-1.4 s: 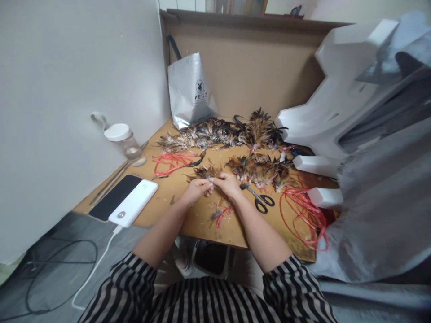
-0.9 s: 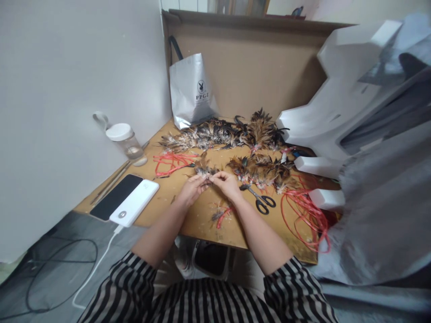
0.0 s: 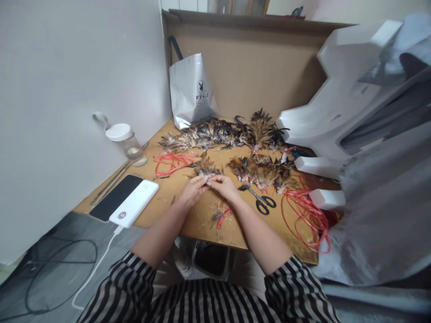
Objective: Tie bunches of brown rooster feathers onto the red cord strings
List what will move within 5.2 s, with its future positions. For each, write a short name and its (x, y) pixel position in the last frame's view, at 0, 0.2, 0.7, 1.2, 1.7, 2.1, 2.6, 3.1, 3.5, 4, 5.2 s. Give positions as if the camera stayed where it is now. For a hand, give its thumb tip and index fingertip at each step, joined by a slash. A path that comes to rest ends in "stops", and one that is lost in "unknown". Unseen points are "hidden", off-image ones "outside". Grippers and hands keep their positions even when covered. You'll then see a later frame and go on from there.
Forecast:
right hand: (207, 183)/(208, 183) (207, 183)/(209, 185) (220, 177)/(219, 177) (226, 181)/(228, 182) (222, 175)/(222, 177) (213, 176)/(213, 176) (212, 178)/(214, 177) (212, 178)/(214, 179) (226, 171)/(226, 173) (222, 177)/(223, 178) (219, 176)/(222, 177)

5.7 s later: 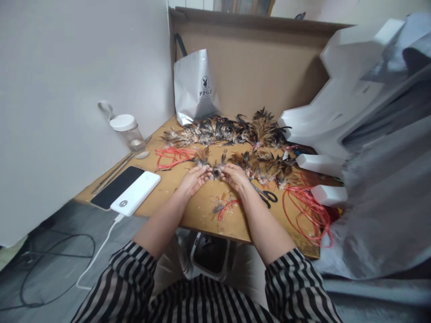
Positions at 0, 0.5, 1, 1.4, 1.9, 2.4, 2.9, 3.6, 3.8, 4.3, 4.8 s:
small bunch of brown rooster feathers: (203, 159) (207, 161) (209, 162) (212, 163) (211, 163) (206, 161) (208, 162) (211, 164) (211, 164) (211, 163) (204, 160)
left hand: (207, 169)/(209, 167) (211, 171)/(212, 169) (211, 173)/(213, 171) (212, 174)/(214, 173) (214, 174)/(214, 176) (211, 171)/(211, 171) (211, 172)/(213, 172) (213, 173)/(214, 175) (214, 174)/(215, 175) (215, 174)/(215, 176) (211, 170)/(211, 170)
right hand: (220, 168)/(223, 168) (217, 166)/(219, 169) (216, 168)/(216, 171) (217, 168)/(220, 172) (215, 169)/(215, 170) (212, 172)/(213, 173) (213, 171)/(214, 170) (215, 170)/(217, 172) (215, 170)/(218, 171) (214, 170)/(218, 171) (222, 166)/(221, 165)

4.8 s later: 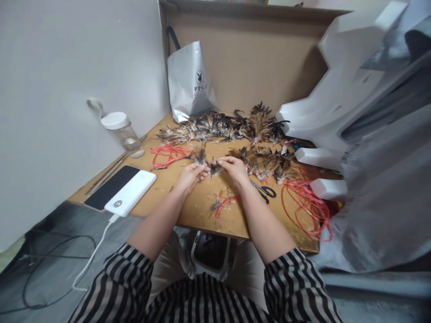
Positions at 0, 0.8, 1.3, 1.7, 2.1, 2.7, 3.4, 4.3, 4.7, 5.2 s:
right hand: (218, 163)/(218, 162) (218, 170)/(218, 172) (216, 166)/(218, 165) (221, 163)/(222, 164) (220, 163)/(220, 163) (223, 164)/(221, 163) (215, 164)/(217, 169) (211, 165)/(215, 170) (222, 165)/(223, 168) (221, 172)/(221, 173)

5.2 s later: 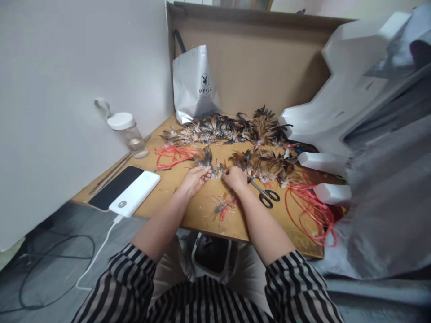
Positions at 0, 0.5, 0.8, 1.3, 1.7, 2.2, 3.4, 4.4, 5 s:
small bunch of brown rooster feathers: (205, 159) (206, 160) (207, 162) (208, 162) (210, 162) (210, 163) (211, 164) (214, 163) (206, 160)
left hand: (210, 169)/(211, 168) (210, 170)/(212, 170) (212, 173)/(214, 171) (213, 173)/(215, 171) (213, 174)/(216, 172) (214, 174)/(216, 173) (217, 176)/(218, 179) (216, 176)/(216, 179) (212, 171)/(214, 169)
right hand: (224, 174)/(225, 175) (232, 169)/(231, 171) (227, 166)/(224, 168) (218, 168)/(218, 172) (218, 167)/(220, 171) (216, 167)/(218, 171) (215, 172)/(218, 174) (215, 170)/(221, 176) (211, 176)/(210, 167)

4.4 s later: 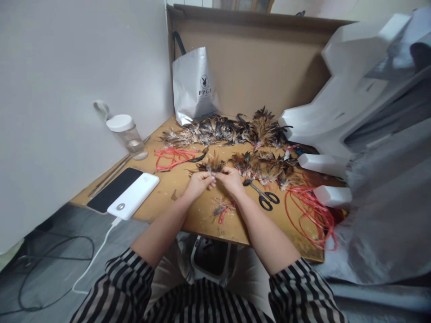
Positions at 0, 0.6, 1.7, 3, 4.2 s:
small bunch of brown rooster feathers: (213, 165) (205, 162) (204, 160) (205, 162) (209, 165)
left hand: (215, 178)/(216, 181) (211, 173)/(213, 171) (210, 171)/(213, 172) (210, 173)/(212, 173) (214, 176)/(216, 179)
right hand: (214, 172)/(220, 178) (210, 178)/(209, 169) (222, 173)/(224, 175) (215, 174)/(215, 172) (215, 172)/(218, 173)

